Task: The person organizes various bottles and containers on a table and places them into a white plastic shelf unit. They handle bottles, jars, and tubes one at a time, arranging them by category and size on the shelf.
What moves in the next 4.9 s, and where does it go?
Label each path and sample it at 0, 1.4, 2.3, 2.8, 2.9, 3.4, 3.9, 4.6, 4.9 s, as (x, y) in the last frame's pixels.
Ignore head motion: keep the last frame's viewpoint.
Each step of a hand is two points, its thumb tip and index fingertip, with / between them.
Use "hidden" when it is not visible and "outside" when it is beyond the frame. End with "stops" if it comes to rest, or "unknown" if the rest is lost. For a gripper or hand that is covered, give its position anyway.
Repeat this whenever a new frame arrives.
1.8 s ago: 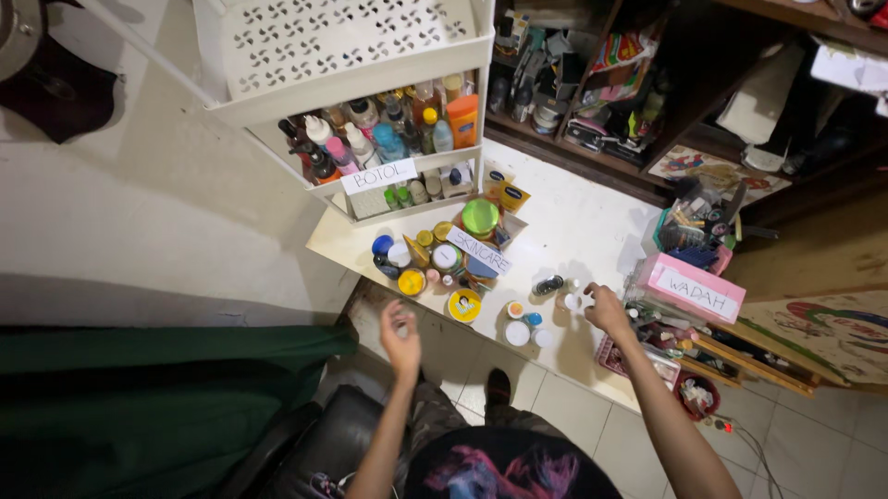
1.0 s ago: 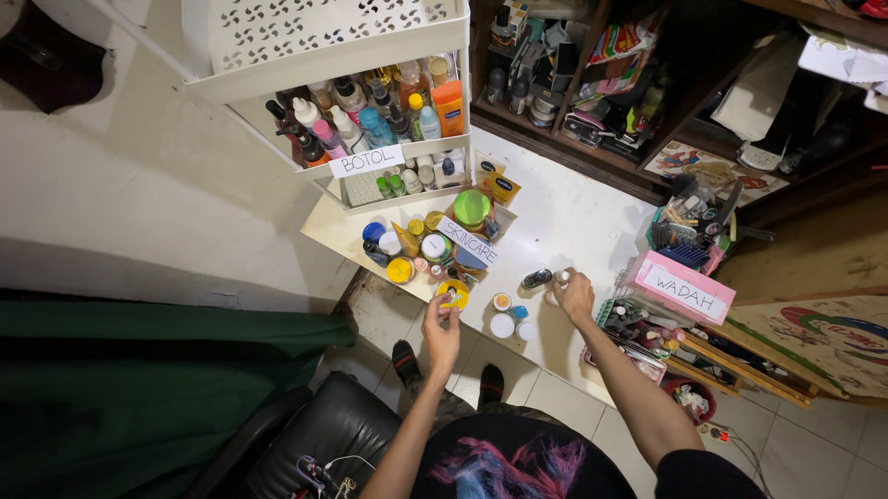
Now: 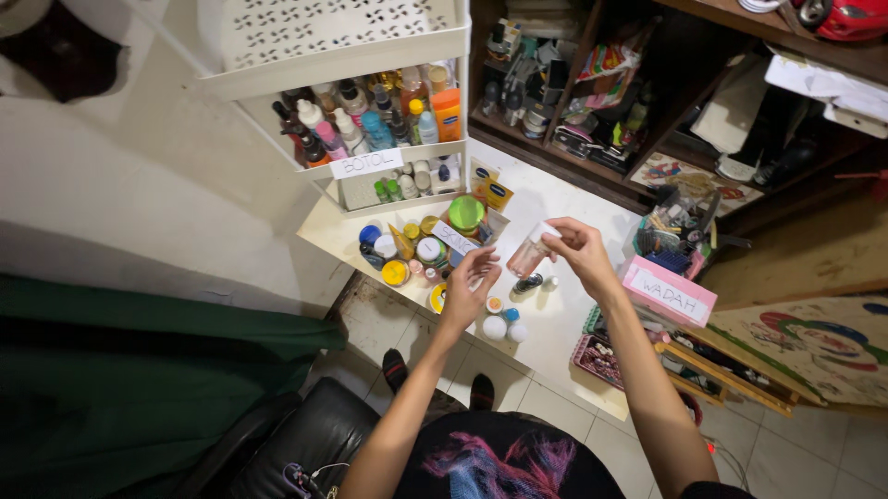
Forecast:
clear pink bottle with white cap: (533, 249) (345, 173) hidden hidden hidden hidden hidden hidden hidden
wide white-lidded bottle with teal label: (493, 328) (493, 328) (493, 328) (493, 328) (493, 328) (478, 321) (472, 321) (415, 248) (400, 279)
left hand: (499, 272)/(494, 251) (352, 180)/(343, 166) (369, 190)/(370, 178) (345, 220)/(343, 214) (350, 250)/(346, 246) (386, 309)/(384, 299) (385, 317)/(383, 307) (381, 272)/(380, 249) (388, 304)/(373, 255)
right hand: (544, 239)/(540, 227) (457, 305)/(462, 283) (480, 315)/(487, 295) (519, 302)/(526, 292) (508, 309)/(516, 296) (477, 328)/(464, 301) (466, 339)/(465, 304) (409, 242)/(404, 216) (391, 290)/(378, 252)

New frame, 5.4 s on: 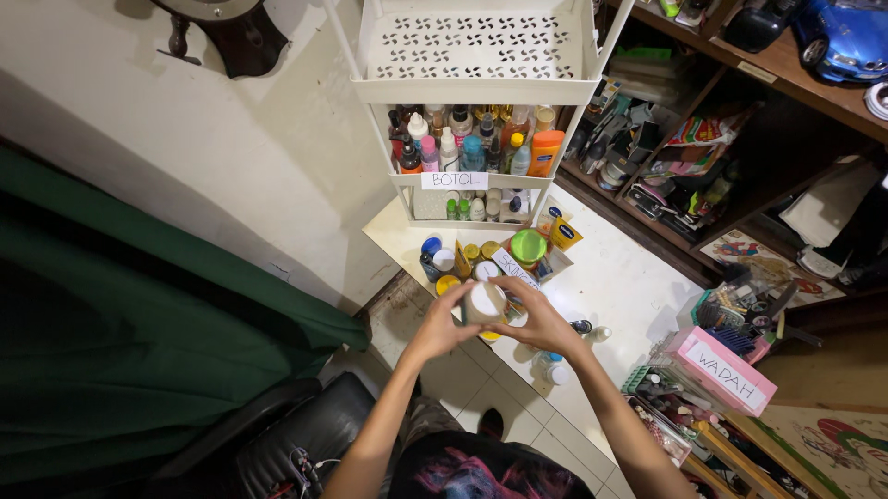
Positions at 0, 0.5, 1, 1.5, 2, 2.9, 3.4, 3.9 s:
wide white-lidded bottle with teal label: (484, 304) (438, 222) (438, 198) (442, 204) stops
slim white bottle with blue print: (555, 374) (555, 374) (555, 374) (555, 374) (555, 374) (596, 374) (604, 298) (524, 308)
left hand: (484, 328)/(475, 282) (433, 234)/(435, 206) (435, 208)/(432, 185) (437, 213)/(433, 188) (441, 268)/(434, 267) (523, 355)/(521, 341) (574, 323)/(569, 295) (509, 329)/(502, 302)
right hand: (490, 330)/(490, 283) (518, 346)/(524, 311) (485, 370)/(492, 342) (471, 376)/(477, 347) (569, 366)/(578, 349) (586, 370)/(602, 359) (619, 294)/(613, 281) (539, 308)/(537, 281)

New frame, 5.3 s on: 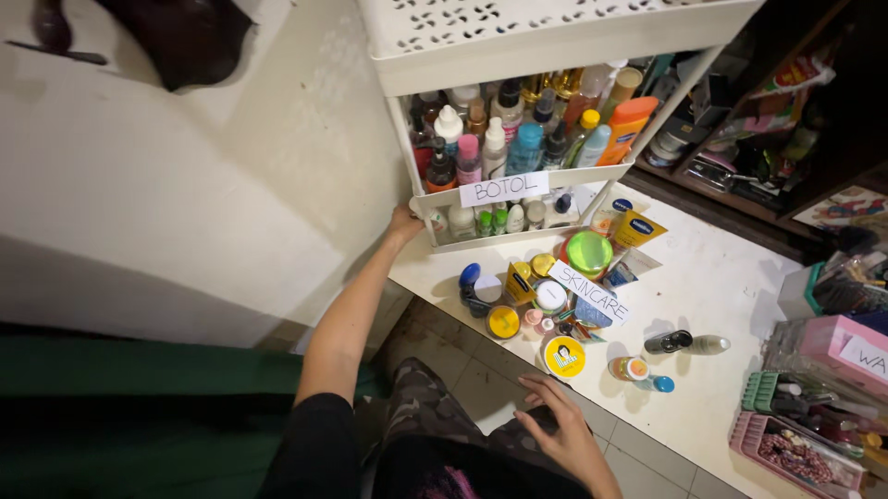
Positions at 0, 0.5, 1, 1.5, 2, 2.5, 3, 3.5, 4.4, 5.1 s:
small orange bottle with white and orange cap: (629, 369) (629, 369) (629, 369) (629, 369) (617, 377) (642, 357) (602, 365) (548, 353) (447, 233) (449, 232)
left hand: (435, 224)/(427, 212) (435, 227)/(434, 209) (449, 300)/(438, 279) (512, 389)/(503, 367) (545, 427)/(537, 406) (588, 419)/(569, 384) (644, 416)/(611, 360) (575, 402)/(549, 344) (413, 335)/(403, 317) (427, 337)/(418, 320)
right hand: (519, 418)/(522, 380) (536, 415)/(539, 378) (633, 419)/(636, 383) (720, 401)/(710, 363) (628, 390)/(626, 372) (684, 369)/(678, 338) (654, 387)/(635, 344) (591, 402)/(580, 352) (453, 240)/(450, 225) (447, 245)/(445, 241)

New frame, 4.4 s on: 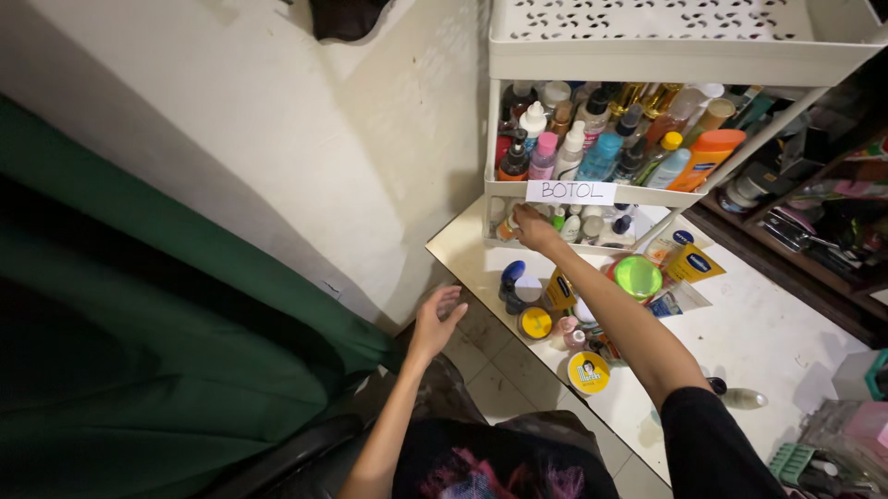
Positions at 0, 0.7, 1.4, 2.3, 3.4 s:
small clear bottle with blue cap: (684, 431) (684, 431) (684, 431) (699, 424) (593, 275)
left hand: (465, 306)/(458, 288) (476, 312)/(471, 295) (560, 347)/(557, 331) (697, 433)/(692, 413) (544, 339)/(534, 319)
right hand: (516, 231)/(517, 216) (508, 235)/(507, 232) (717, 347)/(720, 335) (694, 427)/(698, 409) (607, 289)/(612, 261)

